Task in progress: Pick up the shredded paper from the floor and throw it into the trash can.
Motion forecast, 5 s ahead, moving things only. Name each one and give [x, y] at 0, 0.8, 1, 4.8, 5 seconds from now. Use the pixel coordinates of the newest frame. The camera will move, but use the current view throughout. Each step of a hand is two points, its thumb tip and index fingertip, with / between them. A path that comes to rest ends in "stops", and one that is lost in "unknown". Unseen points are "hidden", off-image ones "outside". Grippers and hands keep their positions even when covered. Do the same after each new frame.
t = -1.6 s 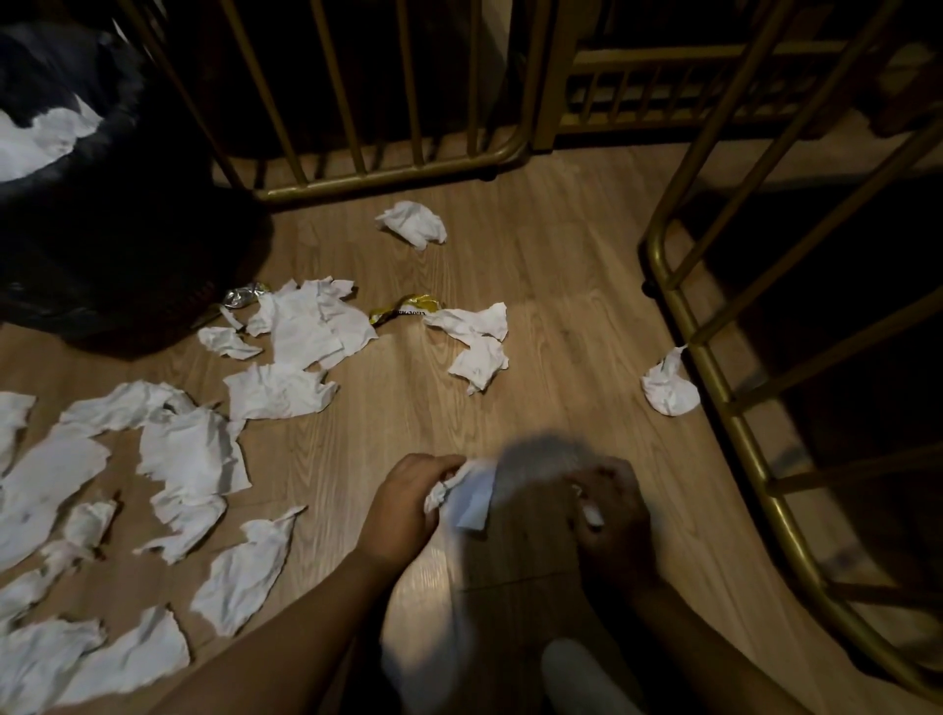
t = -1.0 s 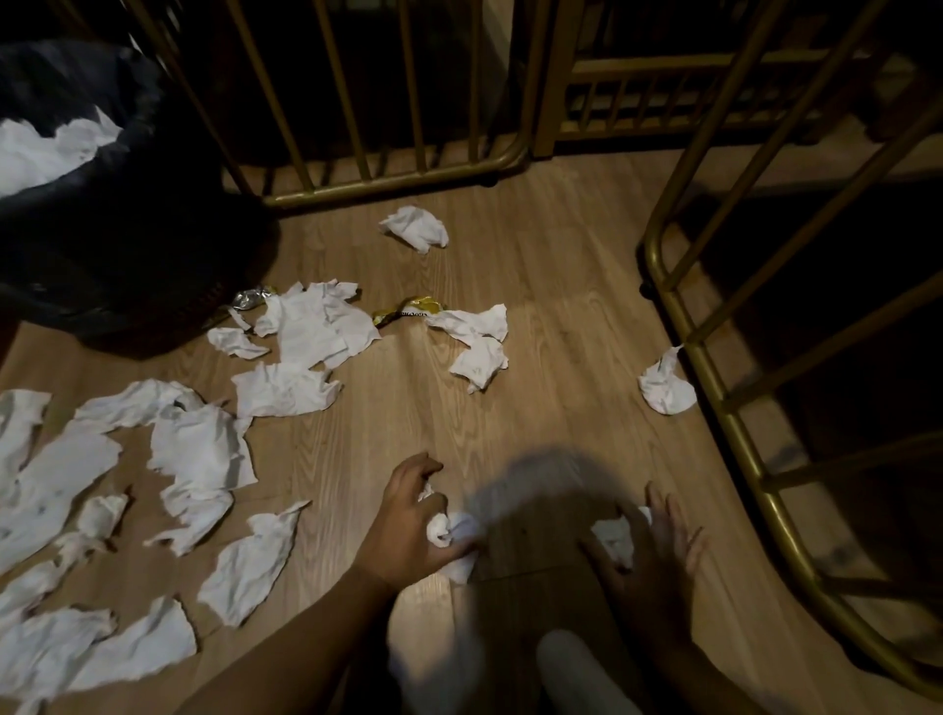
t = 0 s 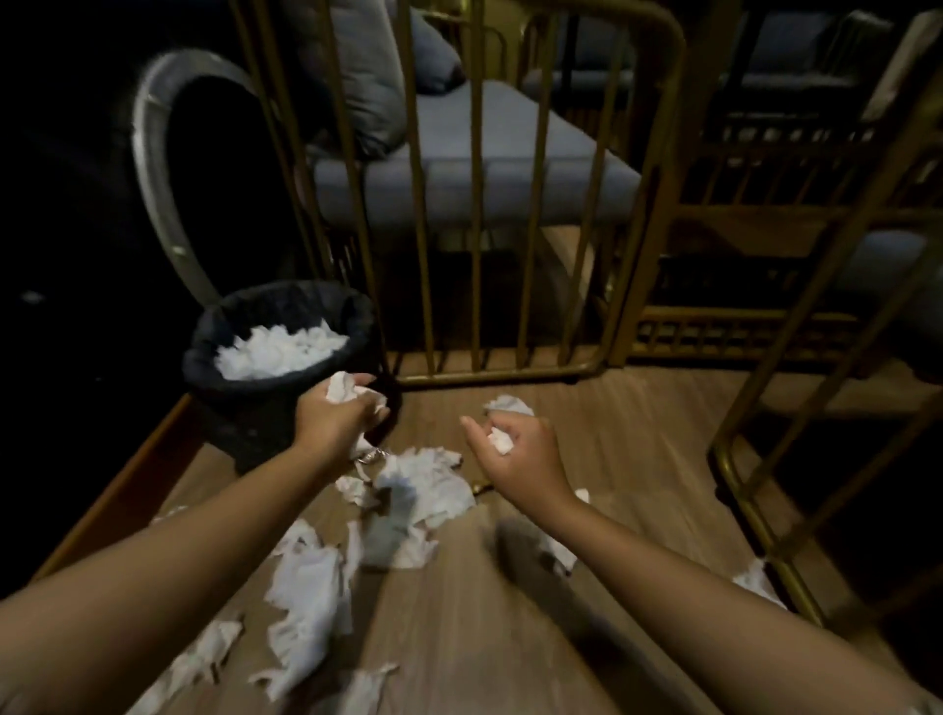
folded white tissue scrap: [351, 392] [223, 328] [242, 321] hidden hidden
small white tissue wad: [500, 439] [281, 322] [277, 318] hidden hidden
bunch of torn white tissue: [358, 690] hidden hidden outside outside
left hand: [379, 403]/[374, 384] [231, 345]/[210, 328] [245, 345]/[224, 308] outside outside
right hand: [468, 416]/[490, 454] [300, 291]/[268, 299] [289, 302]/[257, 301] outside outside

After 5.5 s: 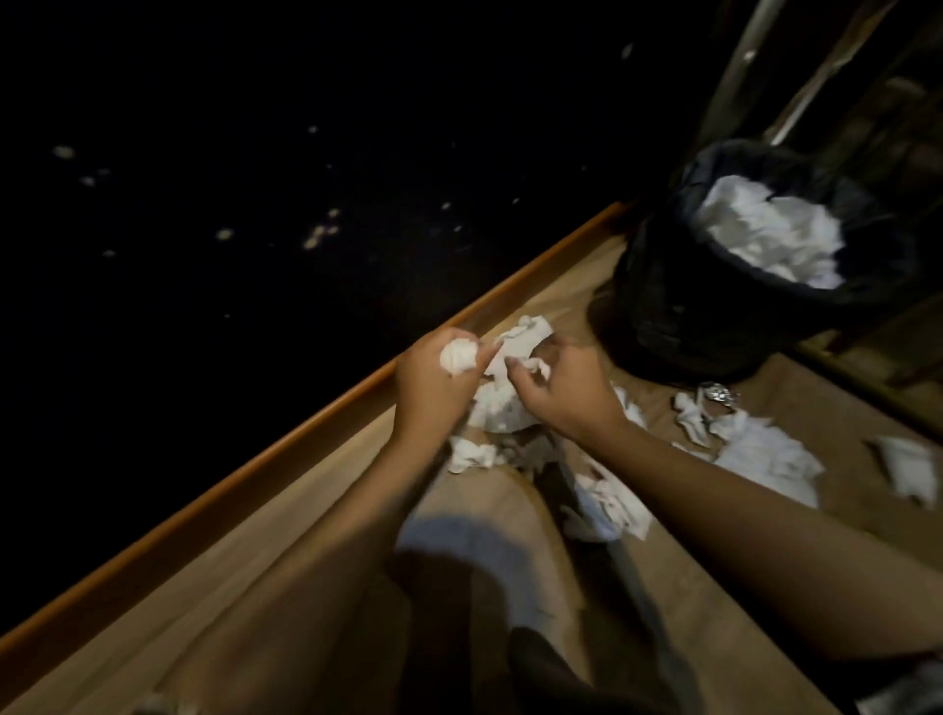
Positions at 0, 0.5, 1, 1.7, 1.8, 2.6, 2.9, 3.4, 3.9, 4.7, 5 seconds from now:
bunch of torn white tissue: [458, 355] [727, 215] [810, 192] hidden hidden hidden hidden hidden hidden hidden hidden
bunch of torn white tissue: [530, 367] [790, 232] [888, 189] hidden hidden hidden hidden hidden hidden hidden hidden
twisted white tissue strip: [494, 456] [494, 456] [494, 456] [494, 456] [494, 456] [501, 431] [534, 358] [532, 440] [533, 382] [528, 387] [579, 328]
large crumpled white tissue: [607, 504] [607, 504] [607, 504] [607, 504] [607, 504] [601, 511] [638, 419] [597, 467] [628, 414] [651, 407] [688, 371]
flat white tissue sheet: [501, 405] [501, 405] [501, 405] [501, 405] [501, 405] [501, 405] [501, 405] [551, 423] [546, 384] [528, 387] [579, 328]
narrow crumpled white tissue: [628, 407] [628, 407] [628, 407] [628, 407] [628, 407] [628, 407] [628, 407] [609, 427] [632, 413] [656, 405] [696, 370]
long white tissue scrap: [520, 339] [520, 339] [520, 339] [520, 339] [520, 339] [520, 339] [520, 339] [520, 339] [520, 339] [559, 384] [598, 324]
left hand: [501, 345]/[485, 353] [723, 239]/[687, 208] [822, 192]/[787, 137] [551, 357]/[567, 345] [533, 389]/[538, 379] [506, 432]/[524, 426] [561, 351]/[550, 338] [546, 440]/[564, 418] [571, 359]/[555, 373] [572, 392]/[557, 390] [611, 335]/[610, 318]
right hand: [510, 355]/[522, 369] [808, 189]/[801, 208] [888, 210]/[935, 165] [620, 339]/[610, 322] [589, 382]/[581, 364] [600, 512]/[602, 485] [634, 407]/[629, 411] [600, 475]/[606, 420] [621, 418]/[628, 398] [630, 394]/[643, 396] [681, 343]/[672, 359]

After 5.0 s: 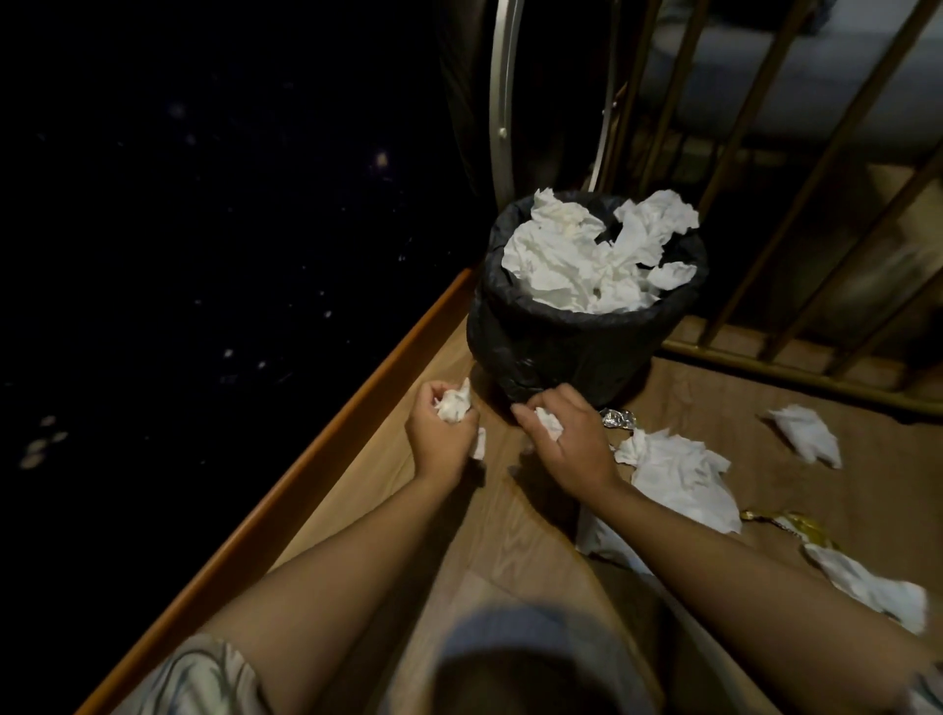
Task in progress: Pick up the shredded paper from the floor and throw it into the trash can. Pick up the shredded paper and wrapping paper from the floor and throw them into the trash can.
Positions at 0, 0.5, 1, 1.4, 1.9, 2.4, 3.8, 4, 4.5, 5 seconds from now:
twisted white tissue strip: [449, 405] [504, 252] hidden hidden hidden hidden hidden hidden hidden hidden
large crumpled white tissue: [548, 423] [626, 243] hidden hidden hidden hidden hidden hidden hidden hidden
flat white tissue sheet: [449, 405] [519, 245] hidden hidden hidden hidden hidden hidden hidden hidden
narrow crumpled white tissue: [548, 423] [633, 240] hidden hidden hidden hidden hidden hidden hidden hidden
long white tissue scrap: [457, 401] [514, 247] hidden hidden hidden hidden hidden hidden hidden hidden
square white tissue scrap: [883, 643] [883, 643] [883, 643] [883, 643] [883, 643] [906, 643] [754, 608] [731, 563] [621, 421] [581, 231]
crumpled white tissue ball: hidden hidden hidden hidden outside outside outside [928, 610] [830, 441] [685, 206]
tapered white tissue scrap: [869, 584] [869, 584] [869, 584] [869, 584] [869, 584] [869, 584] [759, 608] [740, 564] [631, 422] [591, 228]
left hand: [471, 408]/[462, 393] [535, 243]/[511, 238] [565, 280]/[548, 262] [633, 285]/[639, 244] [856, 529]/[879, 494] [917, 707]/outside [794, 604]/[797, 606] [737, 567]/[776, 540] [679, 400]/[671, 425] [596, 247]/[579, 198]
right hand: [521, 405]/[526, 418] [618, 227]/[615, 224] [678, 278]/[657, 230] [802, 351]/[788, 318] outside outside [910, 633]/[900, 612] [839, 567]/[841, 558] [734, 389]/[730, 429] [636, 207]/[620, 206]

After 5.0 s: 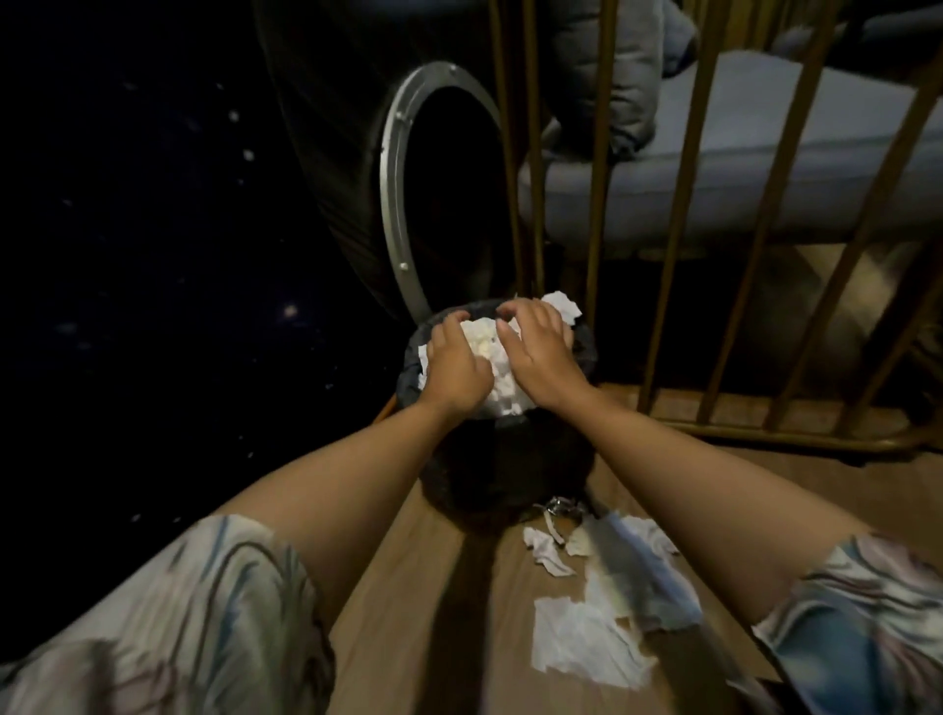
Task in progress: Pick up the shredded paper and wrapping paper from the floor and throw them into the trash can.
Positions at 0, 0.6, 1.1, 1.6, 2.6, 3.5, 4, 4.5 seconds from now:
large white tissue sheet: [637, 569] [637, 569] [637, 569] [649, 612] [656, 569] [715, 531] [713, 548] [614, 357]
rectangular white tissue piece: [589, 641] [589, 641] [589, 641] [559, 593] [534, 567] [580, 533] [574, 539] [533, 319]
small white tissue scrap: [545, 551] [545, 551] [545, 543] [545, 534] [533, 570] [580, 535] [574, 542] [538, 326]
silver foil wrapper: [560, 507] [560, 507] [560, 507] [560, 507] [560, 507] hidden hidden [569, 328]
crumpled white tissue ball: [759, 491] [759, 491] [759, 491] [759, 491] [759, 491] [740, 480] [714, 546] [613, 357]
left hand: [482, 357]/[463, 317] [511, 439]/[500, 411] [578, 567]/[574, 536] [555, 589]/[563, 577] [533, 547]/[542, 542] [585, 555]/[583, 528] [592, 534]/[586, 549] [554, 289]/[570, 285]
right hand: [503, 322]/[499, 318] [592, 397]/[595, 359] [628, 531]/[614, 498] [653, 642]/[657, 604] [645, 570]/[650, 526] [726, 514]/[745, 463] [698, 540]/[696, 543] [624, 319]/[622, 371]

